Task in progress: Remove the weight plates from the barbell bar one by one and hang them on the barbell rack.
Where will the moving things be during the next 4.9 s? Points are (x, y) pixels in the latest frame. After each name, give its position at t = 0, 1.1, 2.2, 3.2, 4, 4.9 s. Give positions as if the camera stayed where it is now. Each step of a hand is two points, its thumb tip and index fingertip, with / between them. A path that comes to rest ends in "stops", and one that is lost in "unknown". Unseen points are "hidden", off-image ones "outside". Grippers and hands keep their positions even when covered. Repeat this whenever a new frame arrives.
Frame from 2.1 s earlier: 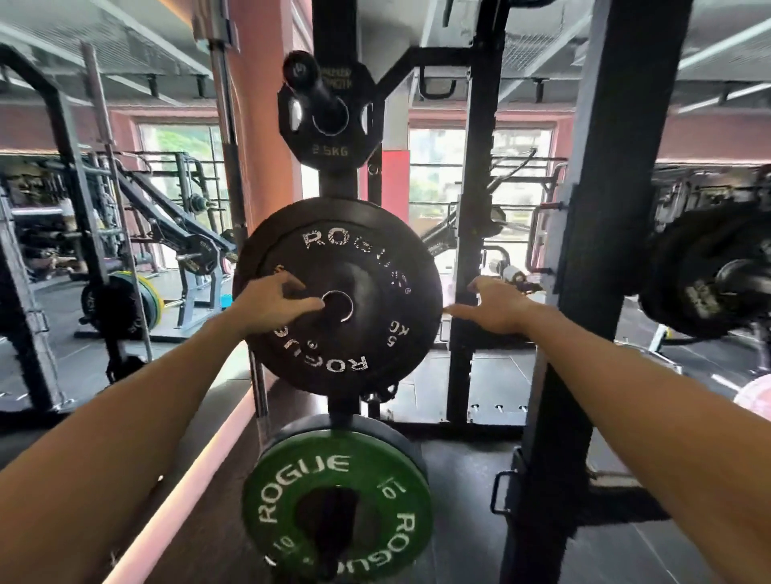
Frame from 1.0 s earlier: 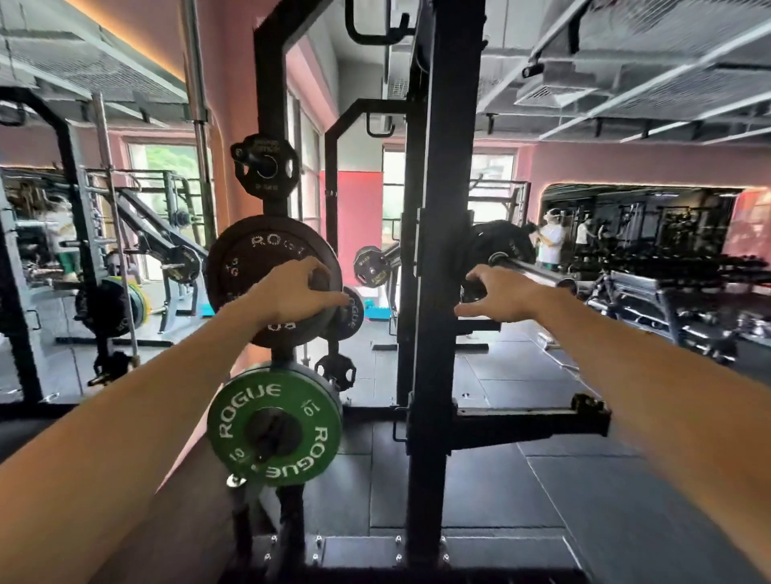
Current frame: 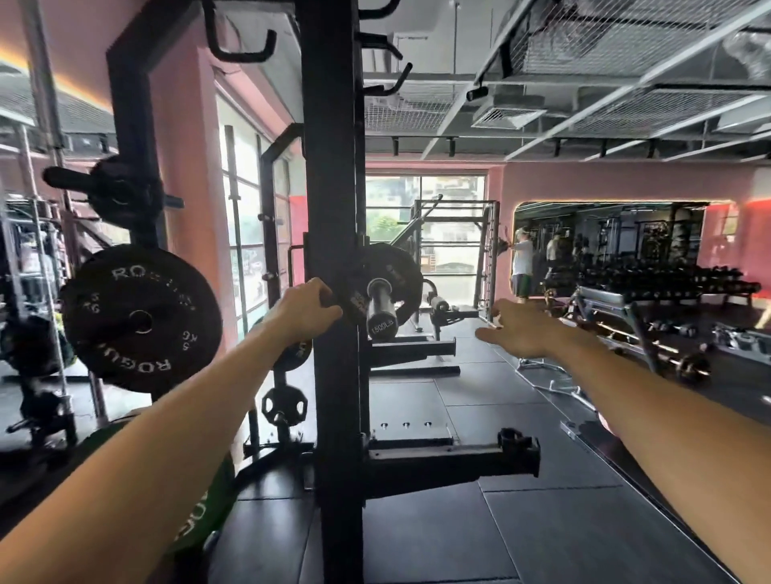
black 2.5 kg Hammer Strength plate: (381, 288) (381, 285) (382, 314) (14, 327) outside (13, 193)
left hand: (337, 306)/(326, 291) (356, 271)/(351, 259) (337, 298)/(331, 291) outside outside outside
right hand: (476, 329)/(492, 317) (396, 303)/(415, 288) (421, 308)/(427, 302) (112, 318)/(116, 319) outside (42, 197)/(62, 197)

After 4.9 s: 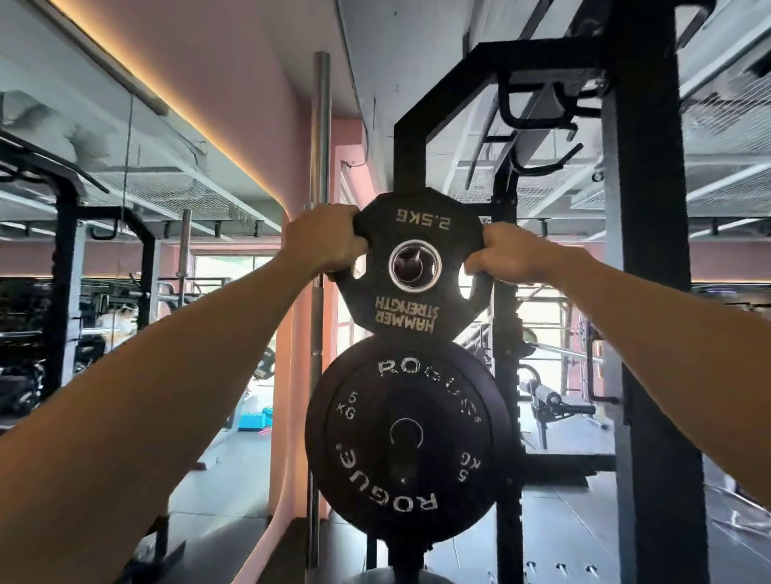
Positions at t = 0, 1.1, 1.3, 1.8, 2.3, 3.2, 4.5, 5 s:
left hand: (365, 239)/(359, 228) (381, 246)/(371, 236) (383, 250)/(372, 240) (377, 314)/(372, 298) (432, 386)/(408, 365) outside outside outside
right hand: (462, 271)/(473, 271) (439, 259)/(449, 250) (439, 261)/(448, 252) (441, 313)/(451, 283) (482, 389)/(493, 353) outside outside outside

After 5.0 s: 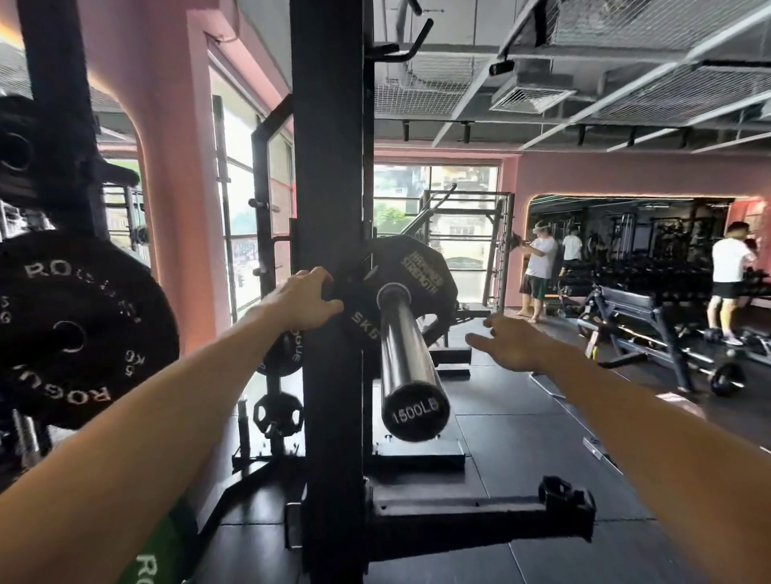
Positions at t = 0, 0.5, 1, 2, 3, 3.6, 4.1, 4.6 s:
black 5 kg Hammer Strength plate: (393, 297) (395, 297) (395, 305) (413, 466) hidden outside outside outside
left hand: (342, 302)/(328, 278) (362, 274)/(359, 228) (351, 283)/(344, 278) (263, 376)/(231, 384) unknown
right hand: (465, 333)/(486, 325) (429, 319)/(449, 311) (442, 299)/(448, 287) (566, 447)/(576, 440) unknown

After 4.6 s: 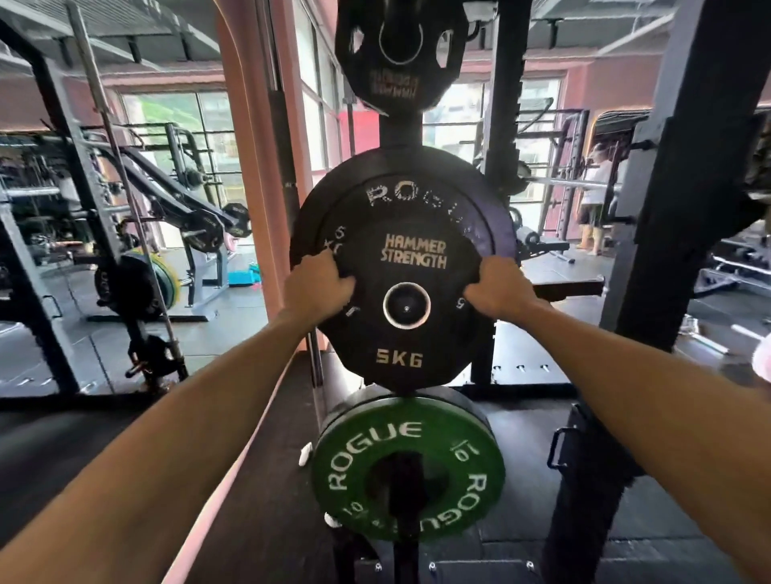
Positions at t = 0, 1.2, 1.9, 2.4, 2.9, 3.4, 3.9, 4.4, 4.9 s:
black 5 kg Hammer Strength plate: (406, 305) (404, 273) stops
left hand: (352, 269)/(339, 266) (366, 257)/(340, 238) (419, 330)/(381, 296) (649, 530)/(514, 408) unknown
right hand: (473, 288)/(480, 285) (457, 276)/(470, 250) (529, 338)/(532, 289) outside/(745, 365) unknown

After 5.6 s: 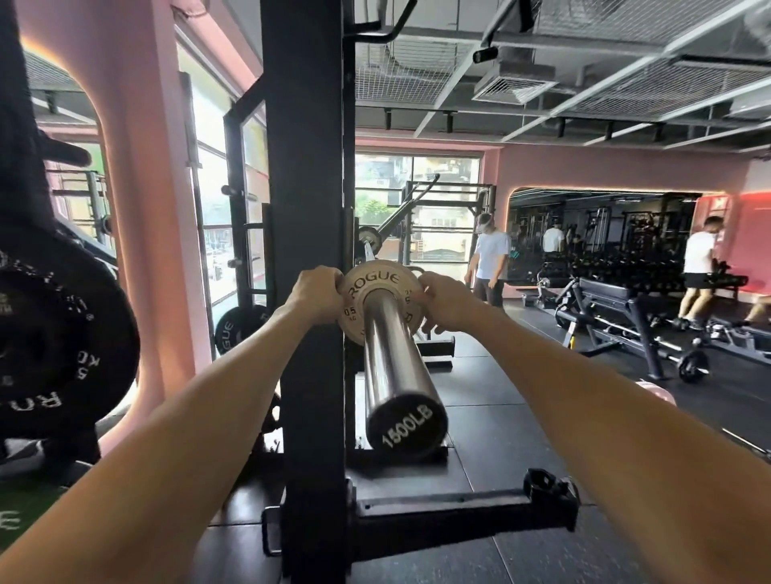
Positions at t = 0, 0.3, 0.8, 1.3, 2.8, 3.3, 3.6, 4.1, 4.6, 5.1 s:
small white Rogue plate: (381, 303) (388, 344) (383, 502) hidden outside outside outside outside outside hidden
left hand: (338, 297)/(342, 299) (330, 328)/(337, 327) (248, 430)/(261, 403) unknown
right hand: (412, 295)/(414, 300) (431, 323)/(434, 326) (484, 445)/(515, 467) unknown

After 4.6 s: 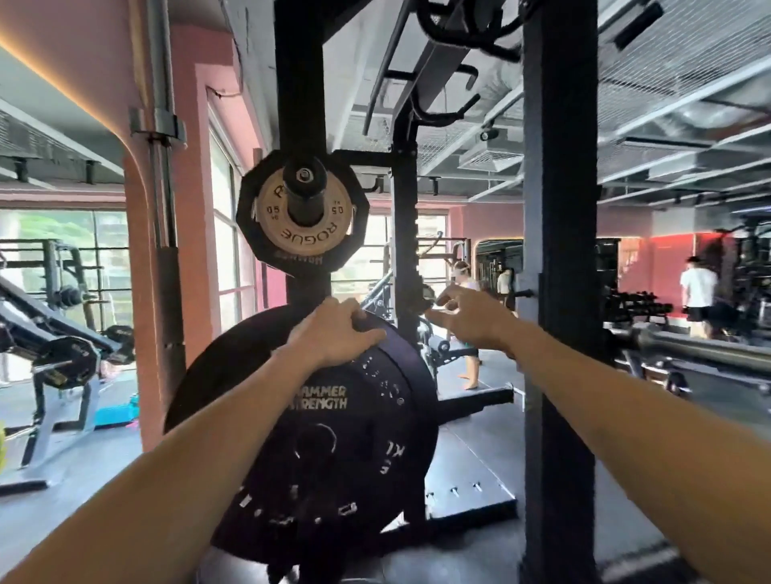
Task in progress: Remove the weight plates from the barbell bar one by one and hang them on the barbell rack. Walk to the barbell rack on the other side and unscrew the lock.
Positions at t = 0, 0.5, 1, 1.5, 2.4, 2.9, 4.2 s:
left hand: (399, 338)/(375, 327) outside outside unknown
right hand: (432, 320)/(443, 313) outside unknown

